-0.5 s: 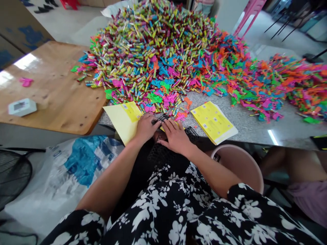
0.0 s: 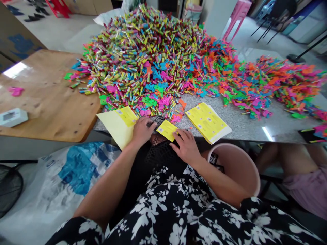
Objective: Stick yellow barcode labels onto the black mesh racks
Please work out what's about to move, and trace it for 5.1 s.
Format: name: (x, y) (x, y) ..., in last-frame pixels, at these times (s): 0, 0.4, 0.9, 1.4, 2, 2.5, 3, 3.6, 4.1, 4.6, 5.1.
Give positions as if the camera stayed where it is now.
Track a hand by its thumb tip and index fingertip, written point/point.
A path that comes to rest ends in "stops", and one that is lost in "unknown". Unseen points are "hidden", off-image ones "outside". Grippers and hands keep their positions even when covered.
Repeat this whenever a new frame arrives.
black mesh rack with yellow label: (169, 131) (170, 132) (171, 135) (190, 143) (204, 154) (215, 163) stops
pale yellow backing sheet: (119, 125) (119, 125) (126, 129) (128, 129) (129, 137) (128, 151) (130, 156) (137, 157) (141, 159) (143, 160) (144, 164)
yellow barcode label: (127, 116) (128, 116) (129, 117) (129, 118) (125, 122) (119, 139) (118, 139) (134, 135) (138, 135) (136, 135) (140, 139)
left hand: (156, 123)/(154, 124) (158, 124)/(152, 126) (159, 125)/(153, 128) (156, 121)/(155, 126) (142, 120)/(143, 122) (120, 144)/(118, 143) (130, 151)/(131, 146) (136, 159)/(135, 145) (139, 160)/(137, 146) (137, 157)/(139, 147) (134, 163)/(139, 153)
right hand: (171, 144)/(172, 134) (174, 146)/(172, 139) (177, 147)/(181, 133) (205, 145)/(203, 140) (168, 141)/(166, 135) (141, 149)/(141, 143) (132, 151)/(131, 147) (141, 150)/(142, 145) (141, 151)/(142, 144) (140, 150)/(142, 145) (146, 141)/(146, 145)

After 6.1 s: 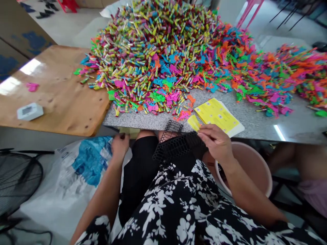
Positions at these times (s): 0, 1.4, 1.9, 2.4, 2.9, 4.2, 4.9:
yellow barcode label: (195, 123) (186, 141) (187, 141) (185, 141) (186, 141) (184, 140) (185, 144)
black mesh rack: (183, 144) (195, 143) stops
right hand: (199, 135)/(197, 133) (193, 150)/(189, 147) (194, 151)/(191, 146) (192, 150)/(189, 146) (191, 150)/(189, 146) (191, 150)/(187, 147) (190, 152)/(188, 149)

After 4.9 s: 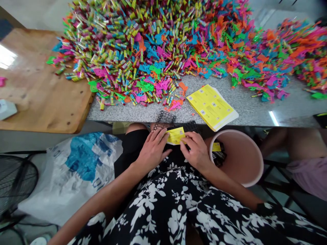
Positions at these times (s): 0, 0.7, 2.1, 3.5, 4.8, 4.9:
yellow barcode label: (176, 136) (174, 137) (170, 142) (174, 142) stops
black mesh rack: (180, 136) (177, 137) (173, 138) (173, 140) stops
left hand: (170, 150)/(171, 135) (170, 146)/(171, 141) (163, 153)/(164, 141) (162, 153)/(161, 132) (166, 156)/(161, 132) (166, 156)/(162, 134)
right hand: (182, 144)/(179, 141) (181, 133)/(183, 129) (183, 138)/(185, 144) (185, 146)/(185, 151) (182, 142)/(182, 146) (182, 142)/(182, 146)

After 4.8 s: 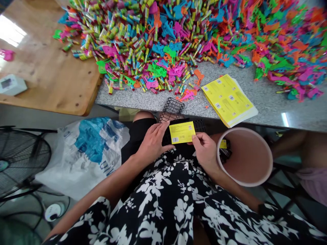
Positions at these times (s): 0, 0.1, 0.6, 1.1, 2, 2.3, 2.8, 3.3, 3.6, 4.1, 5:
yellow barcode label: (182, 133) (182, 133) (182, 133) (182, 133) (182, 133) (181, 132) (182, 132) (192, 142) (246, 159) (236, 154) (236, 154)
black mesh rack: (183, 133) (183, 133) (183, 132) (184, 132) (184, 133) (185, 133) (184, 131) (196, 143) (250, 160) (243, 157) (243, 157)
black mesh rack: (171, 112) (171, 112) (171, 112) (171, 112) (171, 112) (171, 112) (171, 112) (171, 112) (171, 112) (172, 126) (181, 123)
left hand: (173, 147)/(171, 122) (173, 147)/(172, 124) (173, 147)/(172, 131) (173, 147)/(172, 131) (176, 147)/(174, 130) (174, 141)/(174, 130) (174, 142)/(174, 127) (174, 142)/(173, 124) (168, 128)/(164, 112) (171, 129)/(160, 111) (173, 118)/(167, 103)
right hand: (192, 135)/(192, 139) (192, 135)/(191, 139) (192, 134)/(192, 139) (193, 135)/(192, 138) (192, 135)/(196, 141) (195, 136)/(196, 136) (185, 138)/(192, 122) (213, 137)/(213, 131) (266, 155)/(261, 158) (230, 103)/(246, 100) (224, 99)/(237, 90)

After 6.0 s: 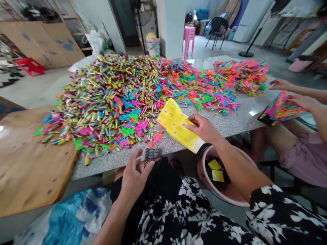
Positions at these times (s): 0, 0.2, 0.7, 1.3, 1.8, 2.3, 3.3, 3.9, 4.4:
sheet of yellow barcode labels: (180, 125) (156, 139) (153, 155) (150, 157) (156, 168) (165, 150) (160, 158) (149, 169) (139, 170)
yellow barcode label: hidden hidden hidden hidden hidden hidden hidden (160, 152) (152, 155)
left hand: (151, 160)/(141, 148) (150, 153)/(144, 142) (143, 162)/(137, 149) (138, 164)/(140, 159) (146, 169)/(151, 167) (155, 172)/(159, 167) (153, 174)/(158, 152) (140, 168)/(142, 161) (140, 171)/(144, 157)
right hand: (186, 126)/(187, 123) (175, 139)/(176, 131) (173, 146)/(171, 132) (172, 154)/(168, 151) (167, 164)/(164, 165) (171, 150)/(168, 142) (167, 154)/(169, 158) (171, 151)/(172, 151) (152, 165)/(154, 163)

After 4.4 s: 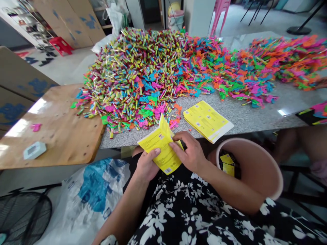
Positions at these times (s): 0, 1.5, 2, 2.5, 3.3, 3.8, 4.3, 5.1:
sheet of yellow barcode labels: (162, 146) (142, 152) (137, 122) (200, 117) (199, 120) stops
yellow barcode label: (171, 136) (178, 130) (171, 142) (172, 155) (181, 136) (171, 144) (168, 146) (169, 149)
left hand: (160, 149)/(162, 137) (129, 155)/(125, 144) (129, 127)/(128, 120) (191, 110)/(186, 98) (171, 155)/(162, 145) (166, 149)/(167, 151) (163, 151)/(166, 151) unknown
right hand: (172, 144)/(173, 143) (190, 128)/(191, 131) (181, 151)/(178, 149) (183, 163)/(179, 162) (193, 146)/(190, 144) (182, 154)/(177, 151) (178, 156)/(173, 154) (177, 158)/(173, 156)

